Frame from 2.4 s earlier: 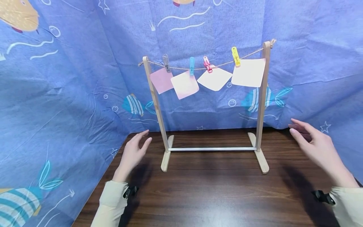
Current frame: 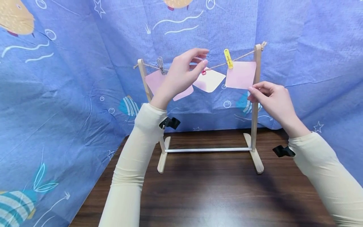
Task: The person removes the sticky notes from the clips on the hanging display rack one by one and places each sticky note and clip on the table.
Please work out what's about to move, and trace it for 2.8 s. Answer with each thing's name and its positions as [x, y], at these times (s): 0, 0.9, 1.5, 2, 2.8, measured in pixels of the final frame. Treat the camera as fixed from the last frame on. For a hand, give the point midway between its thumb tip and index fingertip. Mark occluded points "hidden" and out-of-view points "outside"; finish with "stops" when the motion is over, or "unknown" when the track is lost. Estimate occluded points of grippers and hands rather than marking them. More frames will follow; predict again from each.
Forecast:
left hand: [209, 56] [229, 54] [235, 51] [233, 53] [230, 48]

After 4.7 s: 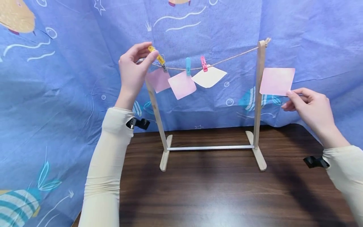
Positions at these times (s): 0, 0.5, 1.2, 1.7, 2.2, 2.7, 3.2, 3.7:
yellow clothespin: [157, 55] [127, 63] [119, 94] [124, 110] [126, 123] [126, 139] [132, 145] [143, 145]
pink sticky note: [277, 81] [295, 84] [304, 101] [296, 109] [295, 117] [300, 126] [302, 130] [286, 135]
left hand: [155, 46] [124, 57] [118, 91] [123, 107] [126, 122] [125, 139] [130, 144] [142, 145]
right hand: [288, 95] [306, 98] [317, 112] [308, 119] [307, 127] [311, 136] [312, 140] [296, 143]

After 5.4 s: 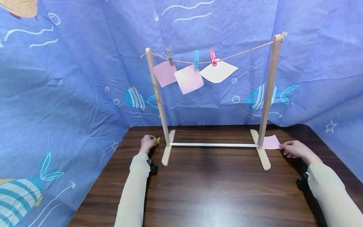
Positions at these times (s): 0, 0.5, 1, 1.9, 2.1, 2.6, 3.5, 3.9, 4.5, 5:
left hand: [156, 141] [156, 141] [157, 140] [149, 141] [149, 142] [145, 138] [152, 121] [192, 118] [210, 70] [213, 54]

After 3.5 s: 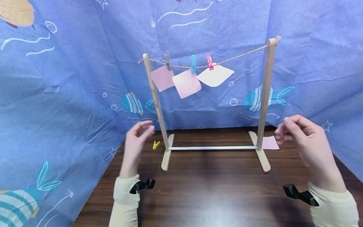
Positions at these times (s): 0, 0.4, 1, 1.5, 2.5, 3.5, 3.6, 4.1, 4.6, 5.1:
pinkish-red clothespin: [210, 62] [210, 62] [210, 62] [209, 63] [209, 66] [210, 68] [210, 68] [210, 65] [208, 59] [200, 49]
pink sticky note: [216, 76] [216, 76] [216, 76] [216, 79] [220, 81] [221, 81] [220, 81] [218, 82] [222, 83] [231, 87]
left hand: [151, 126] [191, 121] [206, 73] [209, 58] [217, 58] [212, 61] [212, 60] [210, 57] [209, 52] [197, 44]
right hand: [284, 126] [247, 117] [224, 94] [223, 85] [230, 85] [231, 84] [231, 83] [228, 85] [233, 87] [242, 92]

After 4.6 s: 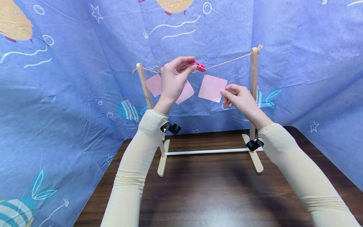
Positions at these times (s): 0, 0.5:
pinkish-red clothespin: [199, 66] [190, 58]
pink sticky note: [213, 88] [221, 91]
left hand: [197, 61] [186, 53]
right hand: [222, 92] [230, 96]

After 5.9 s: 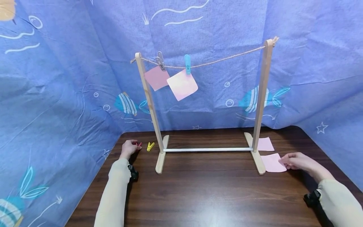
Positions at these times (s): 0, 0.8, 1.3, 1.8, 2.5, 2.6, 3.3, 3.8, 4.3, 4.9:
left hand: [138, 145] [138, 145] [138, 145] [138, 145] [133, 150] [132, 152] [131, 151] [124, 138] [138, 131] [154, 101]
right hand: [284, 164] [283, 165] [283, 165] [284, 165] [285, 164] [285, 163] [291, 150] [296, 134] [272, 129] [242, 106]

